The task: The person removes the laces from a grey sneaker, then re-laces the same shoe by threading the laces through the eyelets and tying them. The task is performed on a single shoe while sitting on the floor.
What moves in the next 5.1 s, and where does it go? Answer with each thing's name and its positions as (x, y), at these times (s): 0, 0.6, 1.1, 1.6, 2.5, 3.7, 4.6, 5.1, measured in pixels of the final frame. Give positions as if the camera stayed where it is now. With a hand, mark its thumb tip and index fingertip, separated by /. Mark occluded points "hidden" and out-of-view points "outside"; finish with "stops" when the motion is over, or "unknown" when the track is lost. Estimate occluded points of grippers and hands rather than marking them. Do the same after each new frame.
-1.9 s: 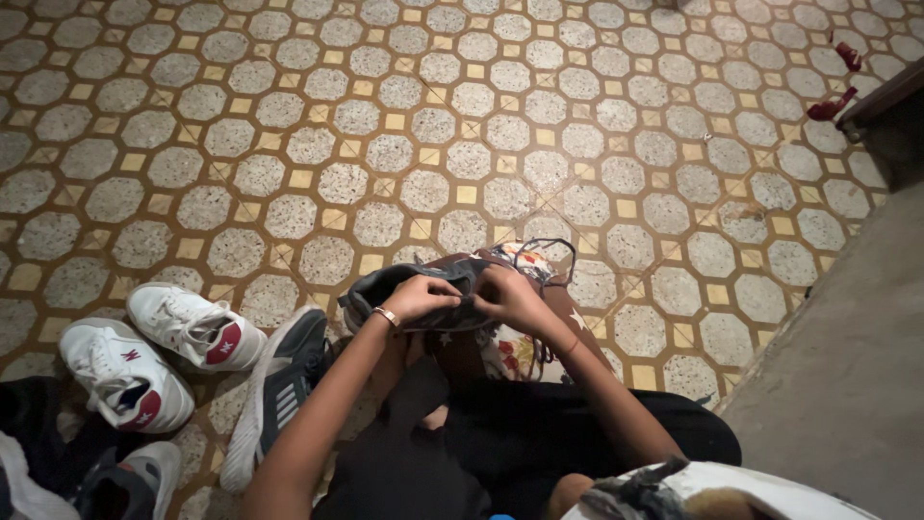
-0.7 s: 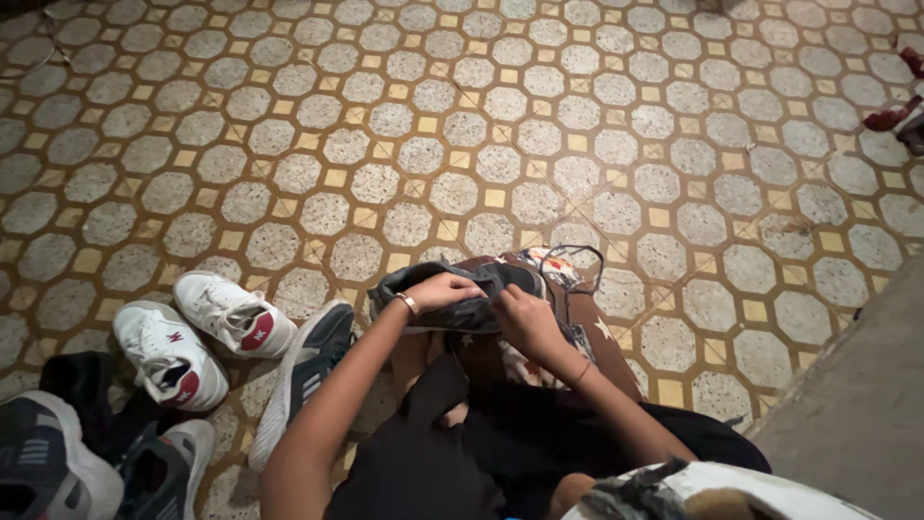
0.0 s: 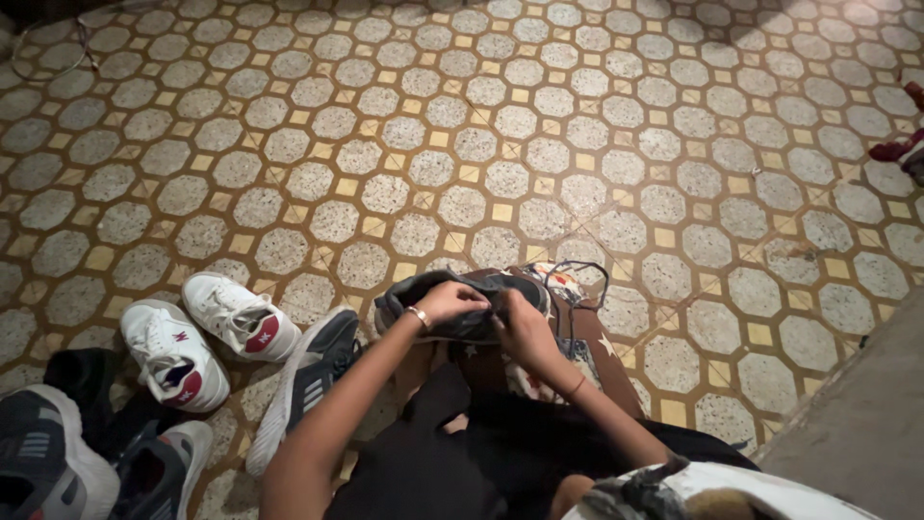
grey sneaker with white sole: (462, 306) (450, 309) (446, 315) (449, 311) (453, 311) (447, 318) (450, 319) (455, 309)
dark shoelace: (570, 292) (560, 297) (557, 296) (558, 300) (559, 307) (559, 309) (565, 306) (571, 291)
left hand: (483, 308)/(484, 307) (479, 311)/(468, 314) (474, 314)/(467, 322) (482, 330)/(493, 319) (482, 315)/(483, 310) (482, 334)/(476, 326) (470, 336)/(472, 321) (479, 330)/(475, 300)
right hand: (494, 318)/(501, 302) (512, 294)/(504, 288) (502, 296)/(502, 288) (520, 295)/(516, 286) (522, 284)/(522, 281) (512, 288)/(510, 284) (501, 311)/(488, 302) (503, 303)/(490, 280)

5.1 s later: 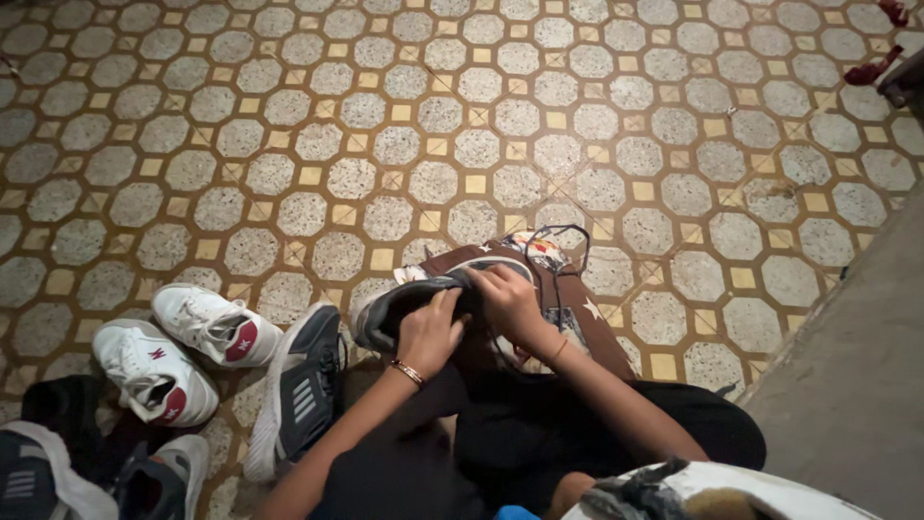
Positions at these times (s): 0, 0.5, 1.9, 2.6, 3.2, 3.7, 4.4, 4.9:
grey sneaker with white sole: (437, 302) (440, 303) (437, 306) (433, 302) (434, 302) (438, 304) (480, 311) (491, 311)
dark shoelace: (556, 270) (551, 271) (552, 273) (552, 269) (548, 264) (546, 264) (562, 261) (535, 246)
left hand: (465, 320)/(458, 289) (464, 296)/(458, 295) (473, 313)/(467, 298) (468, 293)/(459, 290) (466, 293)/(455, 296) (463, 289)/(454, 289) (465, 297)/(450, 301) (484, 316)/(461, 311)
right hand: (486, 290)/(470, 268) (486, 300)/(465, 270) (481, 297)/(484, 260) (478, 285)/(491, 262) (491, 260)/(491, 248) (498, 256)/(494, 250) (504, 245)/(508, 237) (480, 287)/(485, 281)

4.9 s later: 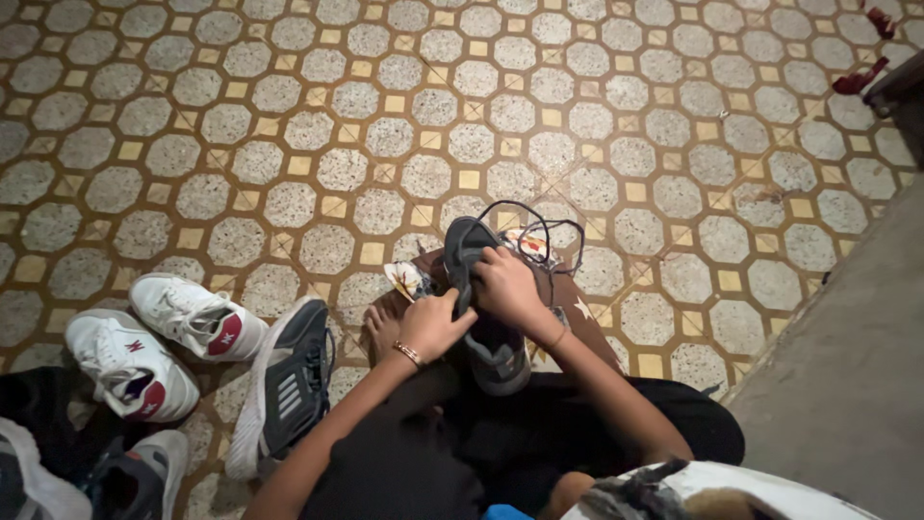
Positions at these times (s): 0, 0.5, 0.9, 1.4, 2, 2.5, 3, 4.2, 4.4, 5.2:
grey sneaker with white sole: (484, 306) (490, 310) (486, 312) (484, 307) (483, 307) (484, 306) (480, 303) (413, 271) (410, 264) (387, 290)
dark shoelace: (530, 241) (536, 241) (530, 237) (531, 235) (532, 234) (532, 231) (535, 231) (505, 242) (524, 224) (463, 240)
left hand: (476, 311)/(453, 305) (484, 308)/(478, 261) (475, 275)/(474, 264) (470, 269)/(471, 268) (470, 268)/(473, 268) (463, 271)/(468, 266) (458, 262)/(451, 261) (384, 233)/(377, 234) (382, 233)/(378, 234) (378, 280)/(376, 272)
right hand: (473, 282)/(478, 275) (480, 288)/(479, 266) (497, 276)/(487, 264) (490, 275)/(489, 273) (489, 275)/(492, 280) (481, 268)/(483, 266) (492, 266)/(492, 262) (420, 226)/(428, 224) (425, 226)/(428, 223) (434, 266)/(438, 265)

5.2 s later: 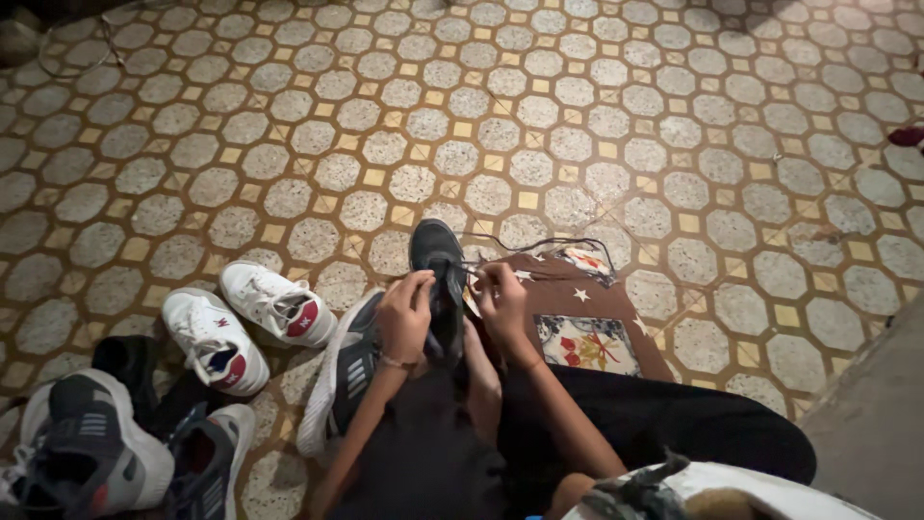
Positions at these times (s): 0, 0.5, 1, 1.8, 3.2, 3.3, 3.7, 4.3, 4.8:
grey sneaker with white sole: (437, 289) (430, 309) (431, 286) (422, 281) (412, 300) (415, 302) (434, 292) (518, 271) (519, 315)
dark shoelace: (508, 250) (477, 263) (459, 241) (456, 246) (435, 300) (449, 288) (468, 325) (609, 269) (717, 282)
left hand: (430, 279)/(429, 271) (408, 264)/(407, 257) (422, 286)/(419, 284) (431, 287)/(417, 300) (437, 367)/(420, 367) (434, 359)/(425, 355) (427, 317)/(405, 291) (489, 287)/(472, 251) (506, 316)/(501, 282)
right hand: (481, 271)/(484, 270) (530, 257)/(528, 254) (467, 281)/(470, 244) (436, 306)/(445, 312) (442, 298)/(436, 294) (460, 286)/(455, 283) (458, 290)/(456, 287) (651, 239)/(649, 215) (849, 259)/(865, 259)

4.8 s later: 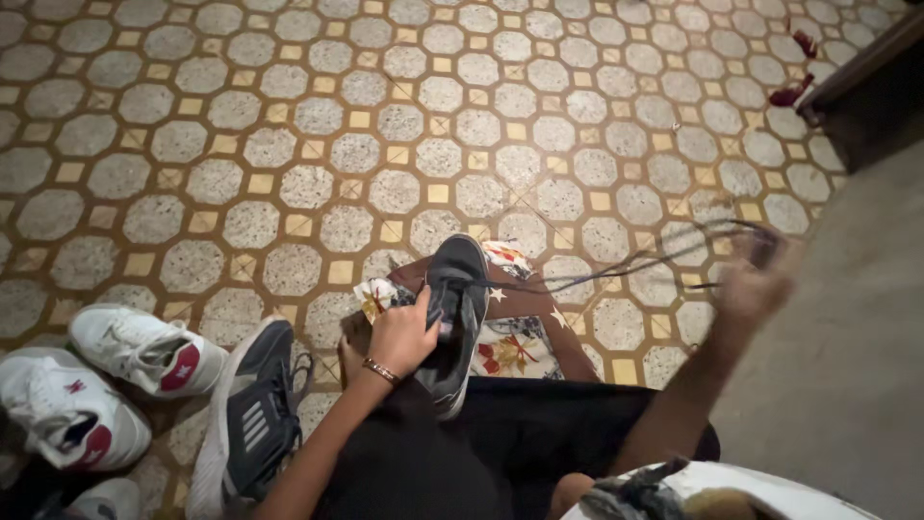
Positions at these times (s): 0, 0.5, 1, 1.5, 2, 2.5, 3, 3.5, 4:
grey sneaker with white sole: (450, 321) (455, 292) (448, 291) (445, 288) (449, 289) (433, 288) stops
dark shoelace: (635, 263) (576, 280) (574, 278) (570, 278) (566, 280) (603, 255) (523, 248) stops
left hand: (437, 324)/(427, 288) (423, 322)/(444, 273) (432, 323)/(436, 273) (435, 317)/(432, 268) (410, 312)/(432, 266) (400, 298)/(413, 273) (405, 311)/(419, 272) (408, 314)/(421, 271) (403, 307)/(421, 268)
right hand: (745, 232)/(758, 230) (477, 296)/(490, 275) (471, 290)/(480, 278) (469, 275)/(475, 269) (477, 262)/(478, 260) (761, 261)/(775, 244) (461, 270)/(470, 235) (467, 273)/(482, 269) (455, 276)/(472, 272)

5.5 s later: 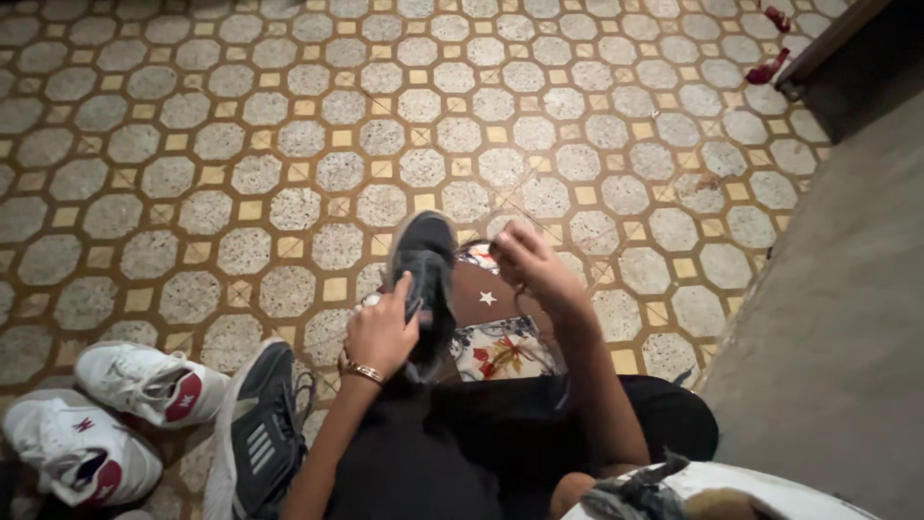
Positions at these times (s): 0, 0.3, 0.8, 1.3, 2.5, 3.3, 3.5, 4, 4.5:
grey sneaker with white sole: (422, 293) (425, 298) (406, 298) (406, 298) (406, 298) (406, 298) (411, 302) (404, 300) (417, 289)
dark shoelace: (513, 267) (507, 323) (508, 312) (442, 277) (462, 276) (471, 286) (461, 288) (461, 290) (475, 264)
left hand: (413, 316)/(401, 278) (427, 303)/(401, 276) (443, 282)/(474, 297) (438, 264)/(451, 283) (440, 293)/(440, 284) (409, 261)/(417, 273) (404, 269)/(384, 263) (405, 255)/(391, 250) (408, 262)/(393, 253)
right hand: (510, 242)/(510, 252) (496, 244)/(496, 256) (504, 240)/(497, 252) (463, 307)/(464, 291) (464, 252)/(451, 250) (462, 255)/(453, 248) (470, 248)/(470, 242) (431, 279)/(426, 277) (426, 287)/(425, 278)

